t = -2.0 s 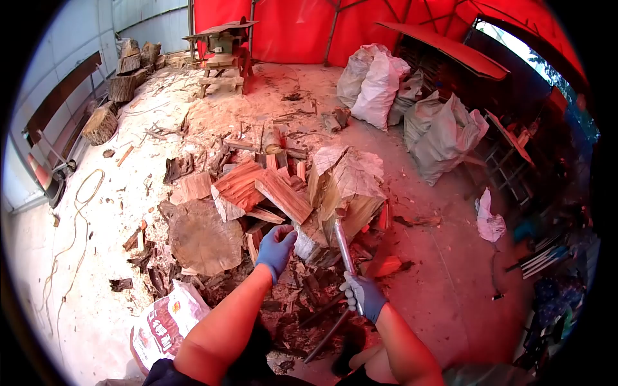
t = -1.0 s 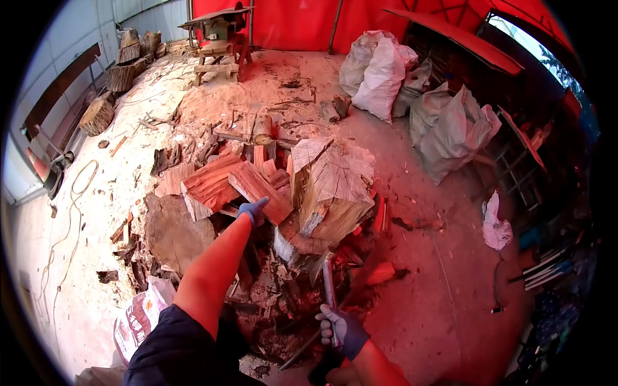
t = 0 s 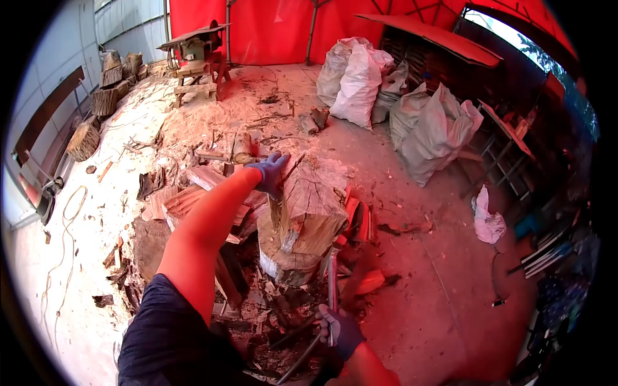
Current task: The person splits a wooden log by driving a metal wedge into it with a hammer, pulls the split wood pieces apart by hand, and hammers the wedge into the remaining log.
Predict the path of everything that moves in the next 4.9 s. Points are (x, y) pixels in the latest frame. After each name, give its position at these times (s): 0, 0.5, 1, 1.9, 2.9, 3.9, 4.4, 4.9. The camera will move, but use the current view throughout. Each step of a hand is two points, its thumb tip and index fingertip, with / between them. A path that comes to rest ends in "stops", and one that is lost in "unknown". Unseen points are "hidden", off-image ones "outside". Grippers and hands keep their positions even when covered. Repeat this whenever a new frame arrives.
metal-handled hatchet: (333, 285) (334, 271) (336, 248) (522, 29) (284, 255) (289, 251) (274, 263) (281, 269)
large cracked log: (311, 198) (297, 218) (287, 220) (170, 278) (232, 242) (284, 205) (287, 216) (288, 209)
left hand: (276, 194)/(285, 151) (271, 225)/(246, 180) (270, 228)/(241, 191) (275, 374)/(283, 351) (253, 277)/(233, 239) (264, 176)/(254, 167) (278, 190)/(269, 178) (277, 189)/(267, 179)
right hand: (323, 308)/(320, 318) (327, 286)/(323, 295) (320, 275)/(322, 277) (273, 291)/(264, 256) (278, 293)/(294, 292) (286, 290)/(297, 290) (260, 300)/(267, 302) (267, 303)/(268, 305)

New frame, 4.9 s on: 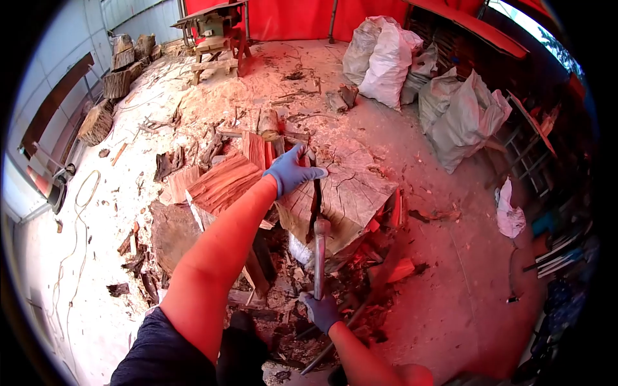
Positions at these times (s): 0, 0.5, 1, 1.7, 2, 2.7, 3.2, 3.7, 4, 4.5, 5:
metal-handled hatchet: (320, 259) (319, 265) (383, 296) (394, 315) (391, 322) stops
large cracked log: (335, 195) (333, 199) (333, 208) stops
long-handled metal splitting blade: (365, 305) (365, 305) (365, 305) (365, 305) (368, 302) (376, 354) (343, 318) (353, 311) hidden (318, 269) (320, 257)
left hand: (323, 172)/(310, 160) (316, 157)/(309, 156) (313, 163)/(304, 155) outside/(291, 375) outside/(307, 374) outside outside outside outside/(434, 378) (347, 380)/outside (337, 371)/(334, 369)
right hand: (303, 296)/(303, 298) (302, 304)/(303, 304) (342, 342)/(344, 341) (372, 325)/(379, 327) (328, 338)/(339, 338) (345, 350)/(348, 354) (317, 357)/(321, 357) (322, 368)/(330, 367) unknown

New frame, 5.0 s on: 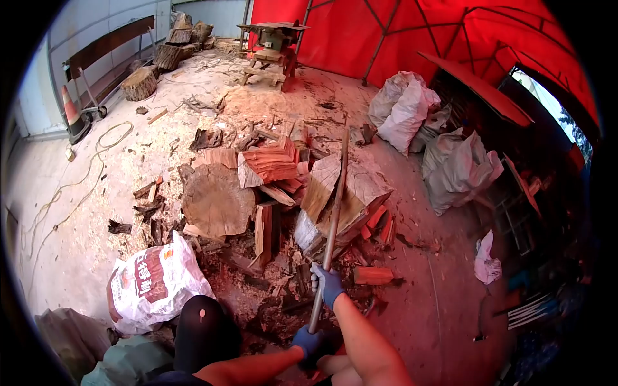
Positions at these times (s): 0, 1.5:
long-handled metal splitting blade: (337, 212) (355, 223)
left hand: (321, 331)/(317, 331) (369, 345)/(365, 344)
right hand: (314, 265)/(313, 269) (356, 243)/(335, 248)

